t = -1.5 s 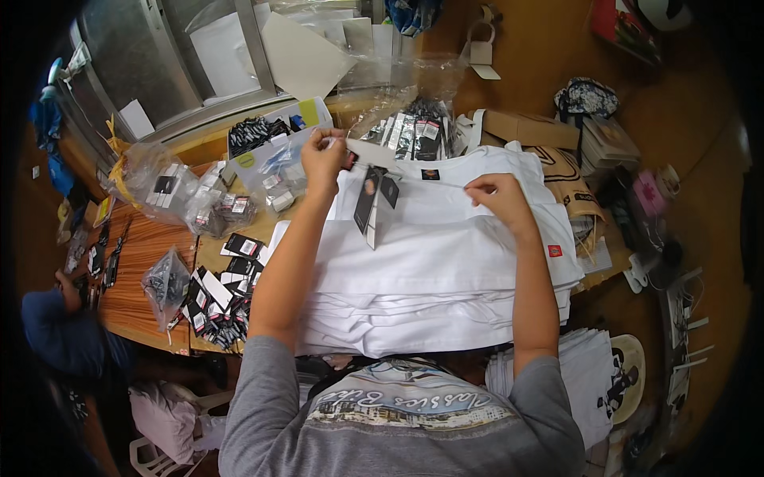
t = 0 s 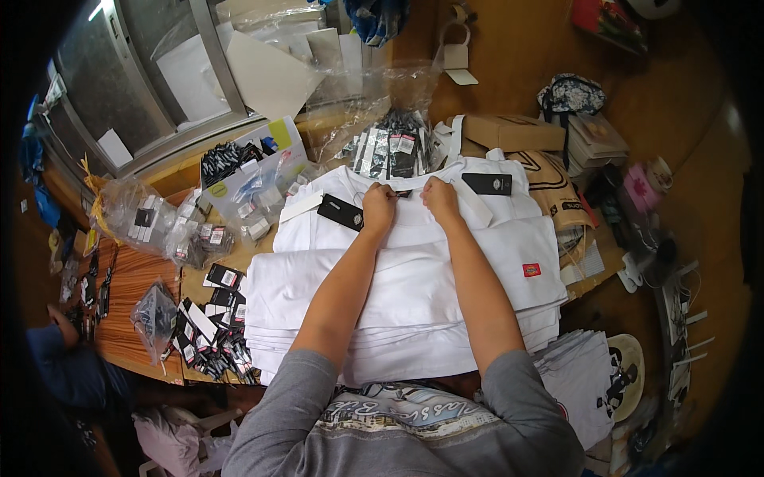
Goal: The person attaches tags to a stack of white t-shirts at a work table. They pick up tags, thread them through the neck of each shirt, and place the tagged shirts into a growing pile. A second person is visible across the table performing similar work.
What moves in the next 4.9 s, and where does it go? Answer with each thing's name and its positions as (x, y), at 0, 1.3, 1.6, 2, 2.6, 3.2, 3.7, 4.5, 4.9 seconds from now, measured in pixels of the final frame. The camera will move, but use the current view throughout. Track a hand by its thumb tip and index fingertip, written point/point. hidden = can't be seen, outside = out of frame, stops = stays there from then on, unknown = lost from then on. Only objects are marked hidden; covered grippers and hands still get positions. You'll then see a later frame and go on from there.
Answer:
black and white hang tag set: (482, 193) (479, 191) (479, 190) (481, 191) (479, 188) (476, 189) (475, 189) (472, 190) (467, 191)
left hand: (394, 198)/(392, 196) (395, 204)/(399, 192) (393, 203)/(392, 198) (382, 187)/(382, 189) (399, 182)/(401, 181) (409, 196)/(411, 185) (410, 197)/(408, 183) (411, 201)/(408, 183) (412, 207)/(408, 185)
right hand: (422, 195)/(425, 191) (409, 195)/(412, 202) (408, 194)/(411, 200) (425, 183)/(419, 186) (429, 201)/(426, 194) (424, 203)/(422, 194) (422, 205)/(421, 197) (423, 207)/(421, 200) (420, 211)/(417, 204)

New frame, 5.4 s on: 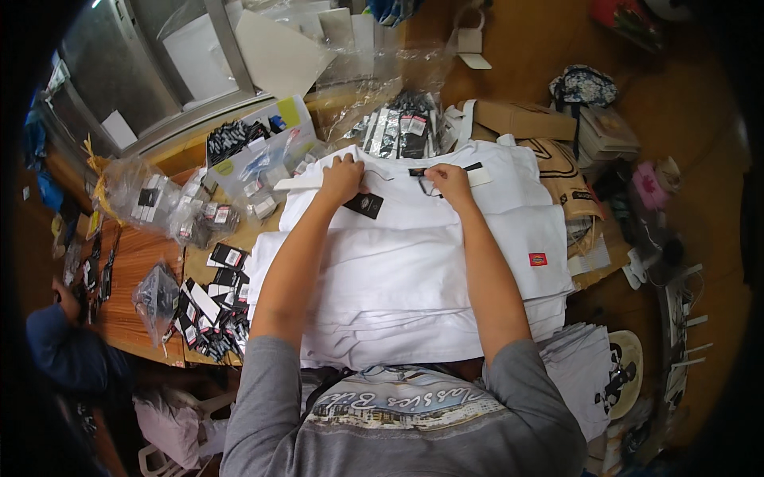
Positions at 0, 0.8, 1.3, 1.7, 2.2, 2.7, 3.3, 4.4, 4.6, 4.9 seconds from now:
black and white hang tag set: (475, 174) (460, 178) (452, 296) stops
black and white hang tag set: (352, 199) hidden hidden (452, 214) (471, 174) (479, 158) (473, 157) stops
white t-shirt: (412, 200) (413, 195) (409, 252) stops
left hand: (361, 186)/(356, 172) (246, 149)/(247, 142) (304, 107)/(310, 101) (472, 132)/(469, 112) (406, 186)/(406, 178) (400, 182)/(399, 179) stops
right hand: (427, 174)/(428, 173) (522, 140)/(519, 133) (551, 251)/(540, 243) (466, 146)/(451, 141) (525, 101)/(521, 98) (438, 199)/(440, 193) (412, 176)/(415, 176) (418, 172)/(418, 173) (412, 180)/(412, 177) (411, 178)/(412, 175)

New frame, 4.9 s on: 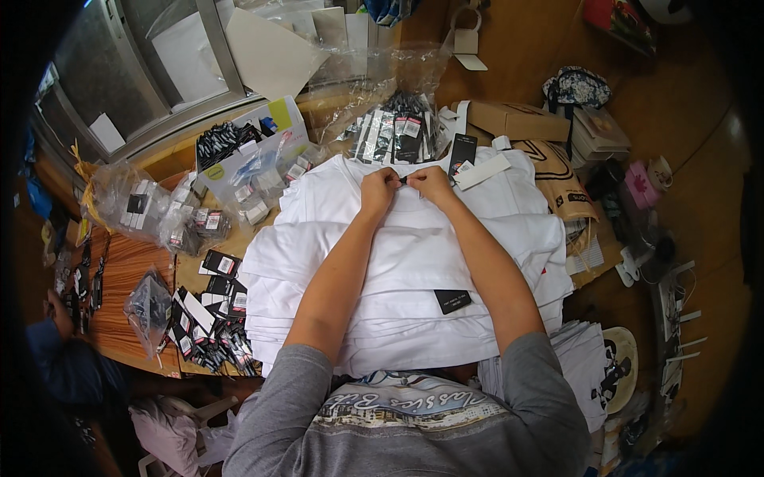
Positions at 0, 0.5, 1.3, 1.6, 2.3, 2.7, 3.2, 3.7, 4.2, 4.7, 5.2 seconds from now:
black and white hang tag set: (468, 162) (466, 164) (464, 171) (459, 166) (462, 168) (461, 167) (475, 177) (465, 185) (462, 186) (460, 186) (454, 198)
left hand: (398, 183)/(394, 180) (397, 182)/(398, 180) (396, 179)/(392, 186) (387, 172)/(379, 179) (391, 184)/(390, 182) (391, 175)/(388, 181) (373, 150)/(378, 156) (413, 182)/(415, 180) (413, 188)/(415, 175) (416, 199)/(416, 178) (401, 180)/(397, 166)
right hand: (409, 181)/(409, 178) (403, 189)/(408, 195) (406, 181)/(404, 188) (438, 188)/(433, 175) (410, 182)/(416, 179) (413, 180)/(411, 181) (438, 197)/(430, 188) (427, 198)/(428, 194) (427, 200)/(424, 189) (424, 202)/(422, 190) (454, 162)/(450, 156)

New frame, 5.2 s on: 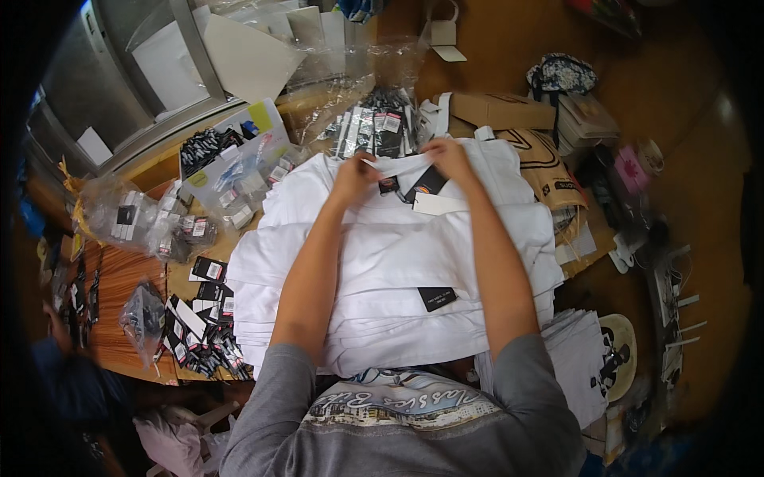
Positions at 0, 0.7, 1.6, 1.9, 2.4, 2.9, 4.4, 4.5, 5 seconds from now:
black and white hang tag set: (437, 297) (437, 297) (437, 297) (437, 297) (437, 297) (437, 297) (437, 297) (437, 297) (413, 309)
white t-shirt: (392, 203) (381, 197) (399, 231) (396, 240) (396, 240) (396, 240) (396, 240) (396, 240) hidden
stack of white t-shirts: (392, 310) (392, 310) (392, 310) (392, 310) (392, 310) (392, 310) (392, 310) (392, 310) (448, 289)
left hand: (377, 177)/(372, 162) (252, 193)/(252, 182) (337, 203)/(334, 204) (315, 167)/(319, 155) (373, 221)/(382, 205) (188, 237)/(195, 231) (479, 264)/(482, 201) (477, 263)/(480, 202) (445, 247)/(443, 199)
right hand: (429, 155)/(425, 148) (536, 135)/(541, 130) (577, 276)/(549, 264) outside outside (432, 239)/(423, 206) (572, 205)/(560, 189) (565, 193)/(547, 180) (531, 227)/(488, 237)

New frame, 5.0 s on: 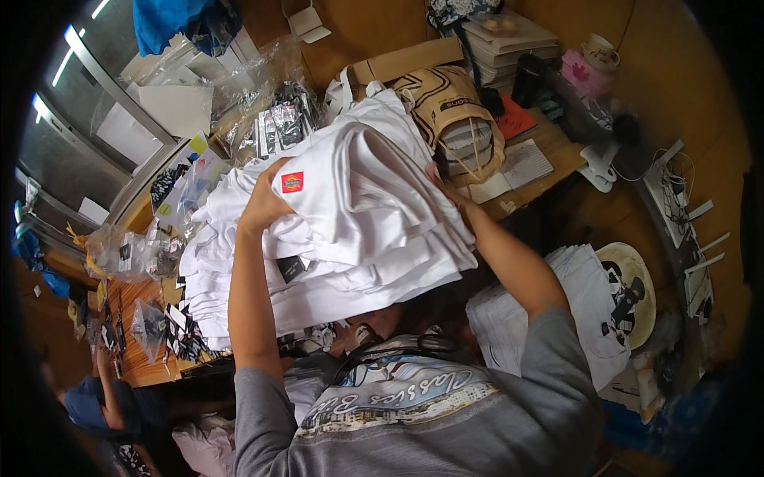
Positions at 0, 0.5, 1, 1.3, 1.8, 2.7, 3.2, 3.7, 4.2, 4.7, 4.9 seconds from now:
black and white hang tag set: (291, 267) (314, 253) (291, 242) (271, 267) hidden hidden hidden hidden hidden hidden hidden
stack of white t-shirts: (334, 244) (340, 249) (321, 244) (337, 288) (406, 466) (643, 444) (582, 346) (529, 309) stops
left hand: (310, 205)/(304, 162) (348, 188)/(336, 155) (337, 325)/(327, 311) (258, 336)/(230, 345) (299, 315)/(287, 306) (595, 262)/(622, 265) (513, 309)/(520, 307) (480, 336)/(496, 326) (349, 352)/(342, 334) (184, 303)/(184, 293) (190, 277)/(194, 263)
right hand: (426, 161)/(390, 186) (440, 275)/(436, 242) (419, 226)/(430, 194) (489, 307)/(511, 259) unknown

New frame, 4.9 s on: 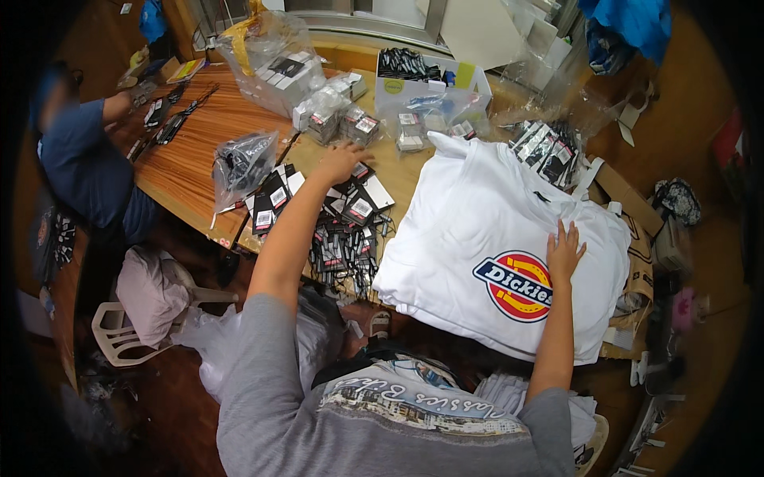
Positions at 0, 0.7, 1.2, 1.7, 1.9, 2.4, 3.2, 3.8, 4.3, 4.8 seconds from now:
black and white hang tag set with barcode: (356, 169) (425, 127) (507, 251) (491, 280) stops
left hand: (349, 164)/(365, 157) (416, 132)/(424, 112) (510, 242)/(510, 224) (536, 206)/(535, 200) (527, 223)/(530, 209) (530, 202)/(531, 198) (521, 199)/(523, 194) (518, 190)/(518, 194) (522, 201)/(518, 199) (527, 202)/(525, 193)
right hand: (552, 236)/(561, 220) (462, 175)/(476, 137) (547, 268)/(540, 268) (564, 260)/(567, 271) (551, 257)/(555, 261) (544, 204)/(543, 202) (534, 205)/(534, 203) (530, 204)/(529, 211) stops

